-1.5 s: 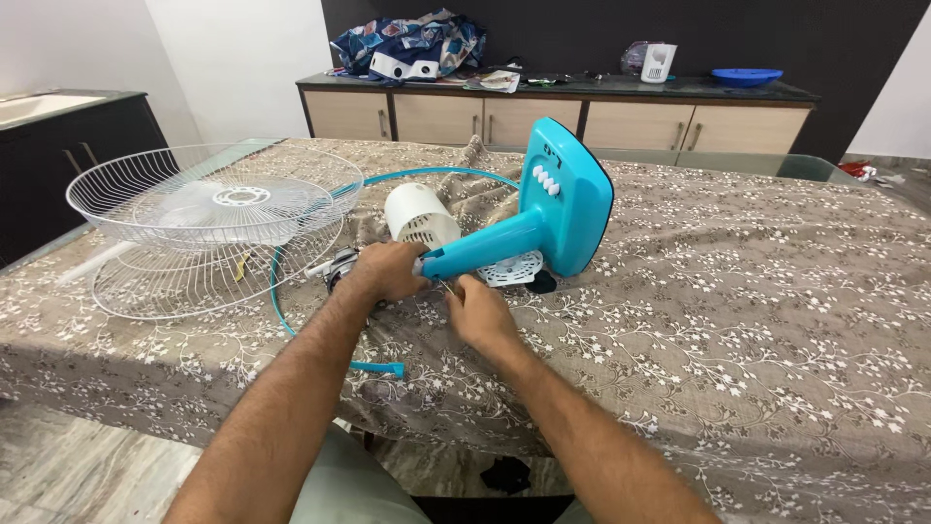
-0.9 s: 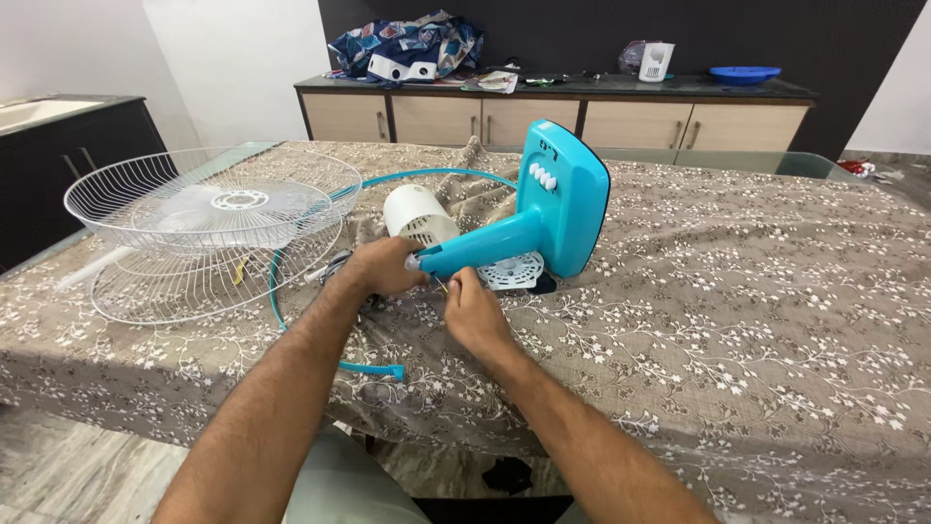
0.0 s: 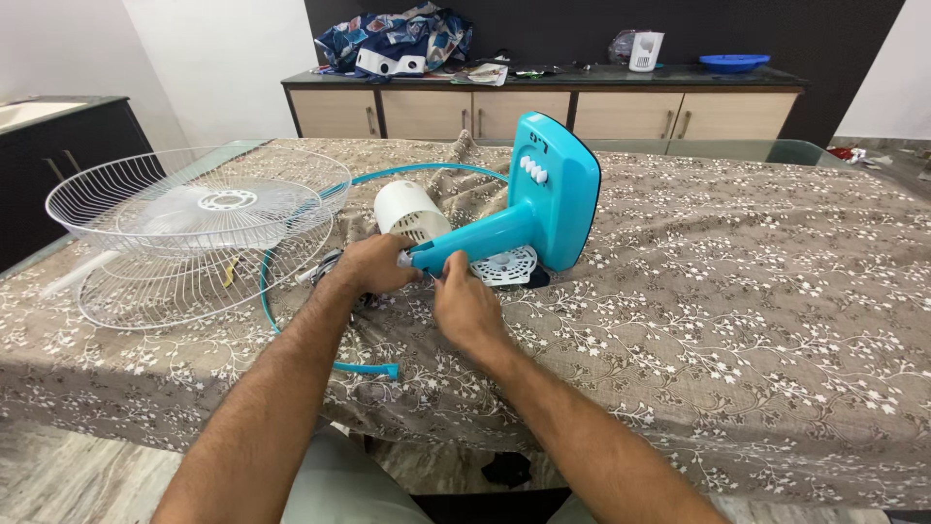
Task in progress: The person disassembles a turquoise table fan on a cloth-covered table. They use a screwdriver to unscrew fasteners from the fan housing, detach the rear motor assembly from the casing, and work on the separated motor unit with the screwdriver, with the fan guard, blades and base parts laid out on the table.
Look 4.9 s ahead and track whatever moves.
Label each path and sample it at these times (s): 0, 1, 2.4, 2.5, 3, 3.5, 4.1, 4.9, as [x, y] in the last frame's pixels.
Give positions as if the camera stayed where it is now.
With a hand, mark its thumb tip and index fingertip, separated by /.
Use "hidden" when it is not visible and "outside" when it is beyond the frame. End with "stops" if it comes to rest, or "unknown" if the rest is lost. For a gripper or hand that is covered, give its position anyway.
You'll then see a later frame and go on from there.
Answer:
right hand: [439, 279]/[453, 273] [445, 268]/[456, 270] [439, 285]/[456, 263] [439, 286]/[455, 265] [445, 277]/[461, 251] stops

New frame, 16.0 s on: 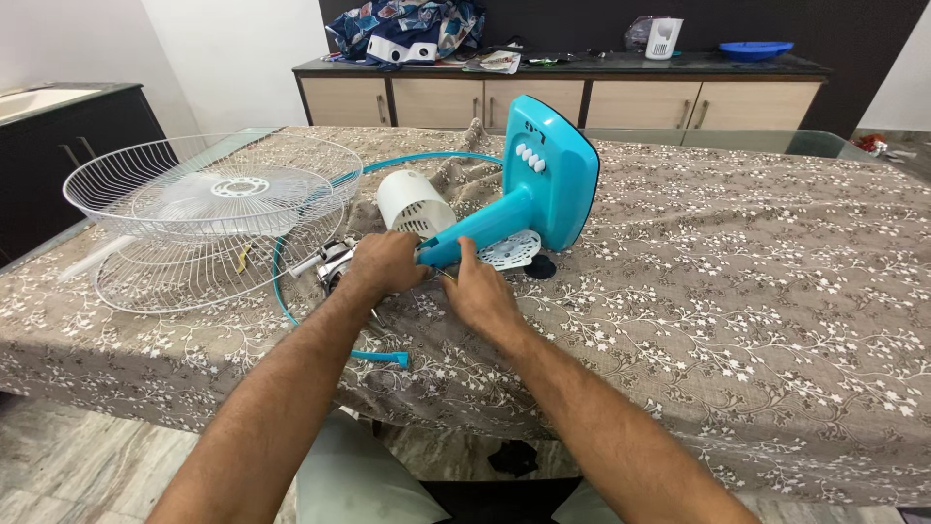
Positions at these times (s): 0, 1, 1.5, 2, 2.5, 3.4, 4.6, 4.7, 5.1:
right hand: [446, 277]/[468, 240] [445, 277]/[465, 242] [445, 277]/[463, 234] [448, 272]/[465, 242] [445, 277]/[462, 237] [450, 276]/[466, 241] [451, 267]/[465, 264] stops

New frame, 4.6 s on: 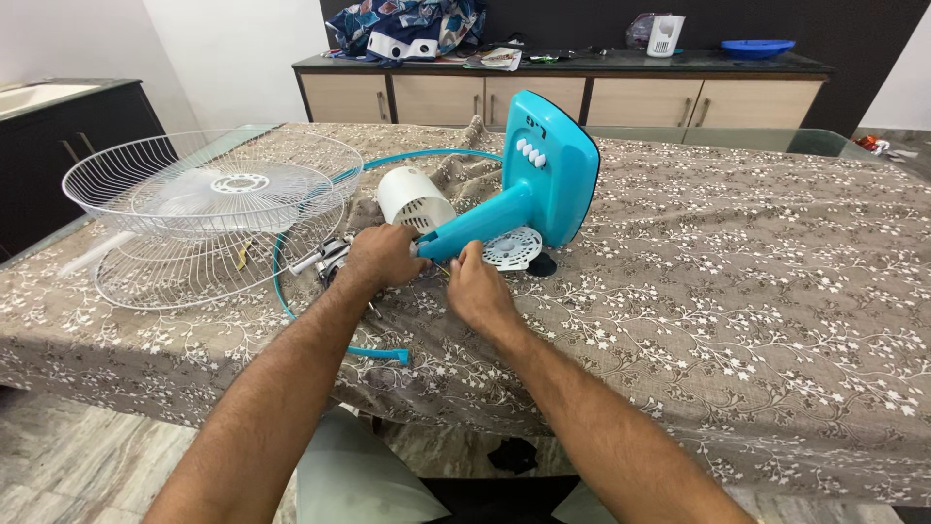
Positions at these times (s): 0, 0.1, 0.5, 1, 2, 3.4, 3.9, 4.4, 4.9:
right hand: [450, 262]/[464, 259] [448, 268]/[463, 256] [445, 273]/[463, 254] [449, 271]/[464, 250] [443, 273]/[462, 233] [444, 277]/[460, 241] [454, 269]/[468, 242] [447, 279]/[461, 243] [444, 281]/[460, 246]

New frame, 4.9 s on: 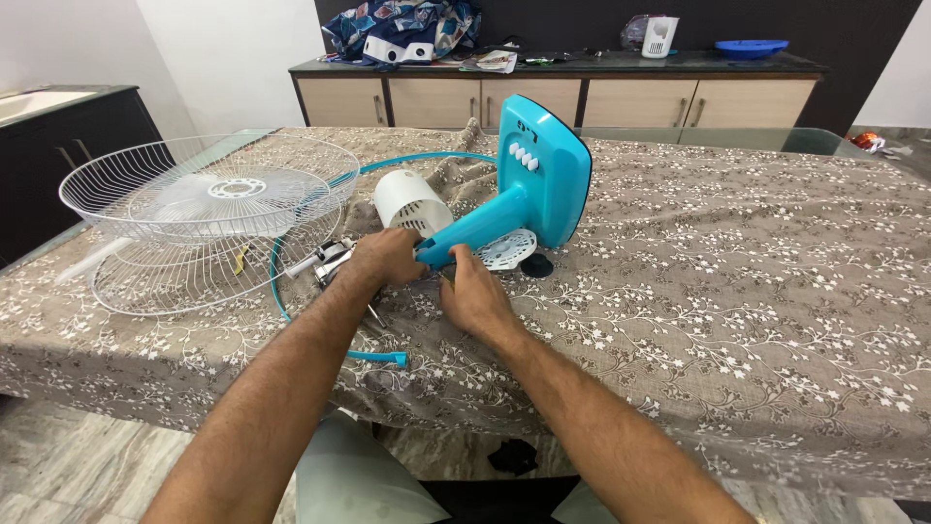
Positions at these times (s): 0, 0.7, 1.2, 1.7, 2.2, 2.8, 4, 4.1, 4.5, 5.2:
turquoise fan stand with base: [519, 201] [518, 199] [538, 216] [542, 219] [540, 223] stops
yellow screwdriver: [448, 279] [454, 284] [482, 248] [473, 274] [468, 284] [453, 301] [437, 307] [439, 308] [437, 310] hidden
metal fan motor: [333, 262] [336, 261] [357, 288] [345, 264] [346, 265] [342, 263] [349, 279] stops
left hand: [420, 272]/[414, 246] [424, 280]/[414, 247] [433, 265]/[425, 246] [436, 303]/[432, 255] [422, 289]/[430, 260] [420, 300]/[428, 259] [430, 288]/[430, 303] [432, 289]/[432, 305] [424, 319]/[430, 299] [426, 294]/[420, 281]
right hand: [442, 283]/[457, 248] [448, 286]/[452, 271] [483, 254]/[480, 243] [472, 280]/[477, 267] [460, 289]/[473, 278] [449, 310]/[468, 302] [437, 320]/[444, 301] [433, 320]/[440, 304] [435, 322]/[439, 301] [427, 307]/[436, 292]

